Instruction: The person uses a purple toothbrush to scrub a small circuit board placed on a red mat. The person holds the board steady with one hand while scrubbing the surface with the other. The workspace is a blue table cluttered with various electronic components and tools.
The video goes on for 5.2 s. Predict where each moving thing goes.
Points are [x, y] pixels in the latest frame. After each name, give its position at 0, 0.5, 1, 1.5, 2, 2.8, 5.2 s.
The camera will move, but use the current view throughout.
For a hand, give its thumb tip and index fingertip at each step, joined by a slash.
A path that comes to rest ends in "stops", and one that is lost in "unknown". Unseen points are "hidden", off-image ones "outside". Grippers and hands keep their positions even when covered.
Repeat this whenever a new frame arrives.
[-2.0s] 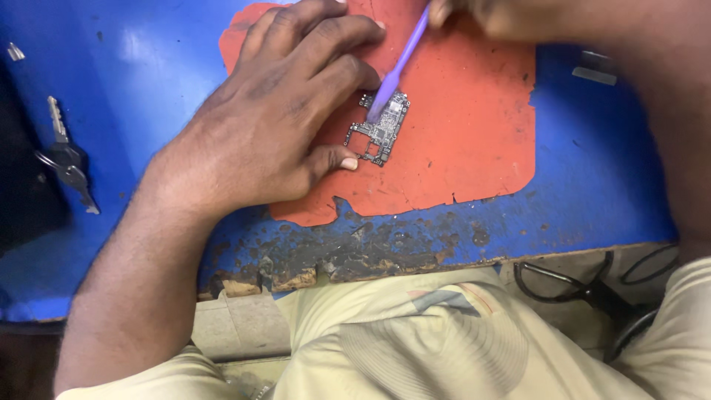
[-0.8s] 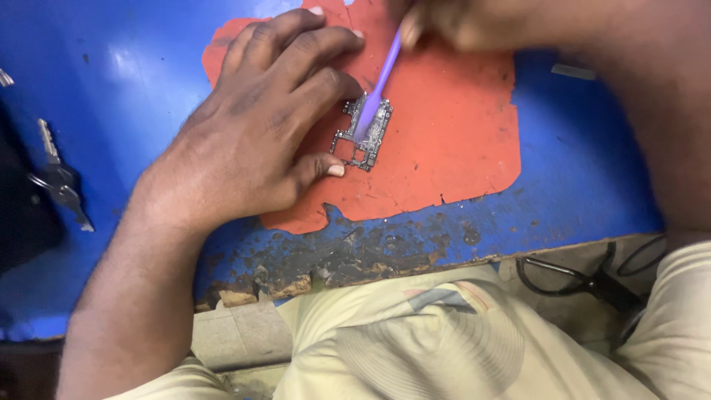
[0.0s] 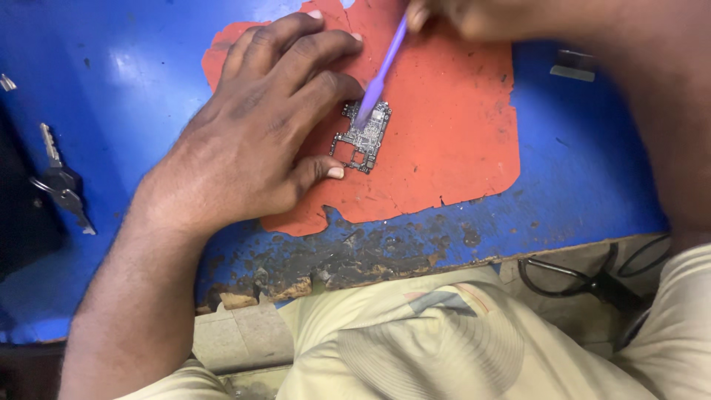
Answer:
purple toothbrush: [393, 49] [382, 82] [403, 48] [389, 94] [408, 57] [384, 80] [371, 78]
right hand: [436, 27]/[400, 26] [427, 35]/[408, 29] [433, 32]/[406, 24] [427, 52]/[402, 48] [439, 39]/[415, 35] [435, 38]/[412, 32] [418, 34]/[407, 34]

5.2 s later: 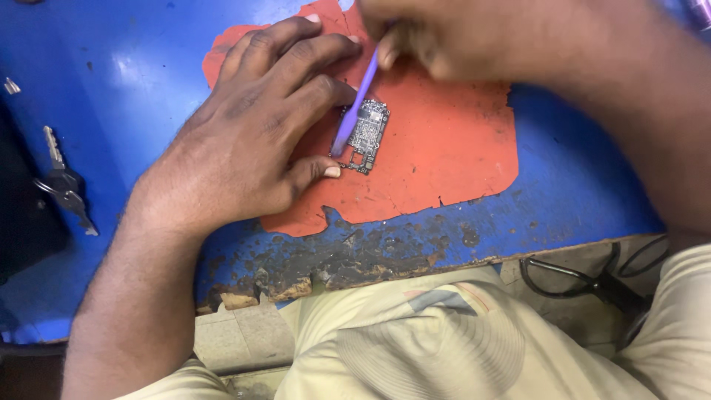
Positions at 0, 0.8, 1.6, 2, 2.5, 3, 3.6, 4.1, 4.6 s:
purple toothbrush: [368, 78] hidden [370, 79] [377, 74] [384, 59] [377, 72] [368, 84] [383, 53] [368, 76]

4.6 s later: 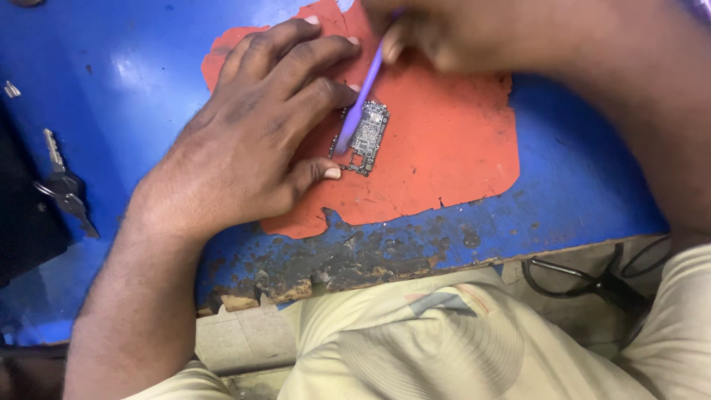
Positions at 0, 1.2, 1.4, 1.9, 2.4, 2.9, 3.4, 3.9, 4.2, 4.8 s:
purple toothbrush: [372, 73] [389, 52] [373, 82] [381, 64] [387, 50] [372, 85] [400, 48] [381, 105] [372, 138] [373, 95]
small circuit board: [361, 137] [365, 135] [363, 136] [361, 137] [361, 137] [360, 139] [363, 138] [352, 158] [352, 181] [348, 145]
left hand: [333, 180]/[347, 94] [334, 180]/[350, 94] [335, 181]/[350, 95] [333, 180]/[349, 96] [331, 181]/[347, 96] [332, 180]/[347, 97] [331, 179]/[350, 102] [323, 187]/[347, 117] [322, 213]/[352, 144] [318, 178]/[347, 94]
right hand: [424, 21]/[400, 28] [429, 22]/[402, 26] [429, 34]/[394, 30] [414, 46]/[383, 36] [423, 38]/[390, 33] [421, 38]/[390, 33] [435, 44]/[386, 39] [406, 88]/[404, 67] [383, 124]/[377, 109] [387, 75]/[386, 53]

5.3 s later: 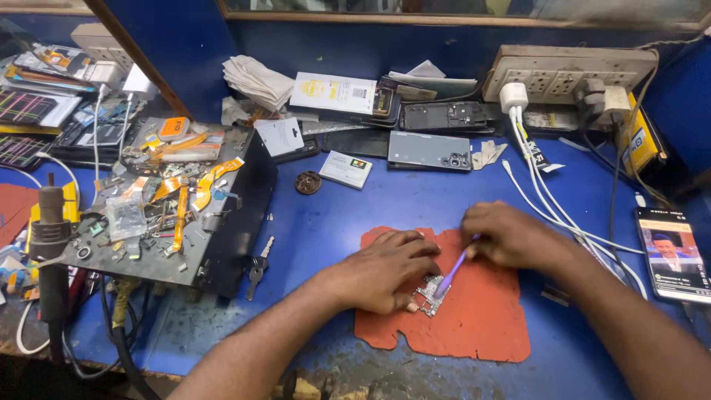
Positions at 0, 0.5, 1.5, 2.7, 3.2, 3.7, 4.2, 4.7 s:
purple toothbrush: [461, 259] [453, 264] [448, 260] [454, 250] [464, 244] [452, 259] [468, 246] [452, 264]
left hand: [411, 310]/[436, 270] [410, 310]/[438, 267] [412, 307]/[439, 261] [415, 310]/[440, 254] [415, 310]/[439, 258] [415, 311]/[440, 260] [415, 315]/[437, 267] [416, 315]/[437, 269]
right hand: [461, 259]/[464, 247] [460, 261]/[463, 250] [457, 252]/[458, 244] [458, 248]/[460, 239] [464, 244]/[468, 235] [460, 255]/[463, 245] [465, 248]/[467, 240] [467, 258]/[465, 248]

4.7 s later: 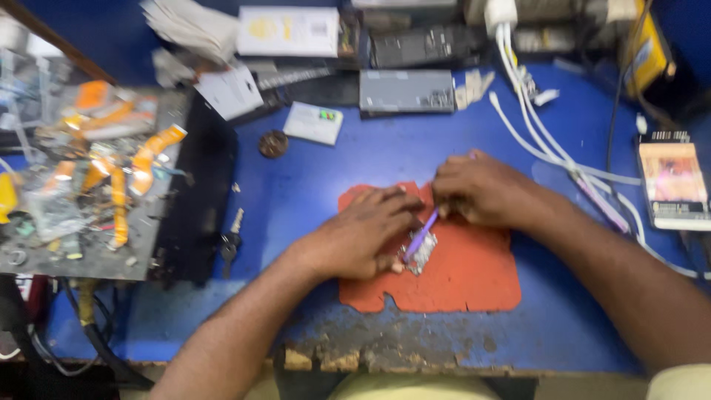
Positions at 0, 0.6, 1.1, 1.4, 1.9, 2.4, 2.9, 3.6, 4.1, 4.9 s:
purple toothbrush: [434, 216] [440, 231] [439, 253] [434, 264] [450, 233] [460, 198] [448, 211] [432, 228] [419, 242] [439, 223]
small circuit board: [418, 251] [420, 260] [419, 269] [416, 271] [415, 272] [419, 269] [408, 262] [406, 261] stops
left hand: [398, 271]/[417, 222] [398, 280]/[421, 235] [398, 291]/[424, 244] [397, 293]/[423, 244] [397, 295]/[421, 247] [402, 286]/[417, 254] [402, 245]/[409, 237] [386, 280]/[411, 237] [384, 252]/[406, 239] [385, 259]/[405, 239]
right hand: [450, 209]/[448, 198] [467, 222]/[459, 216] [466, 240]/[458, 236] [458, 257]/[449, 254] [467, 230]/[457, 222] [463, 193]/[466, 188] unknown

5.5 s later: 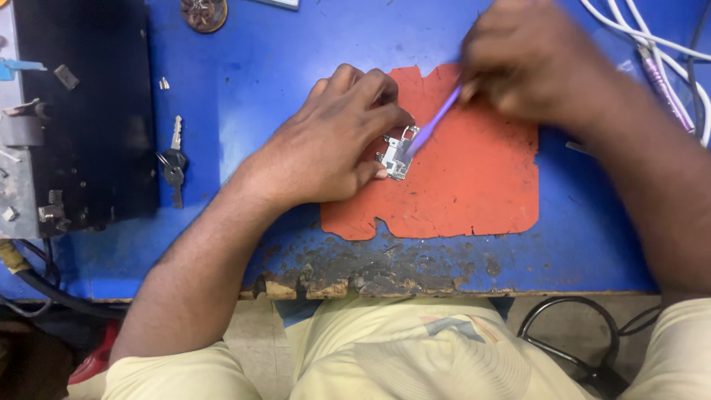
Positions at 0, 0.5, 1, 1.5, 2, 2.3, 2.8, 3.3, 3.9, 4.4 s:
purple toothbrush: [449, 103] [464, 78] [480, 52] [435, 119] [447, 88] [438, 96] [450, 81] [437, 96] [437, 93] [451, 79]
left hand: [372, 156]/[405, 127] [384, 159]/[387, 132] [372, 171]/[400, 130] [368, 165]/[408, 123] [376, 166]/[408, 114] [377, 169]/[407, 111] stops

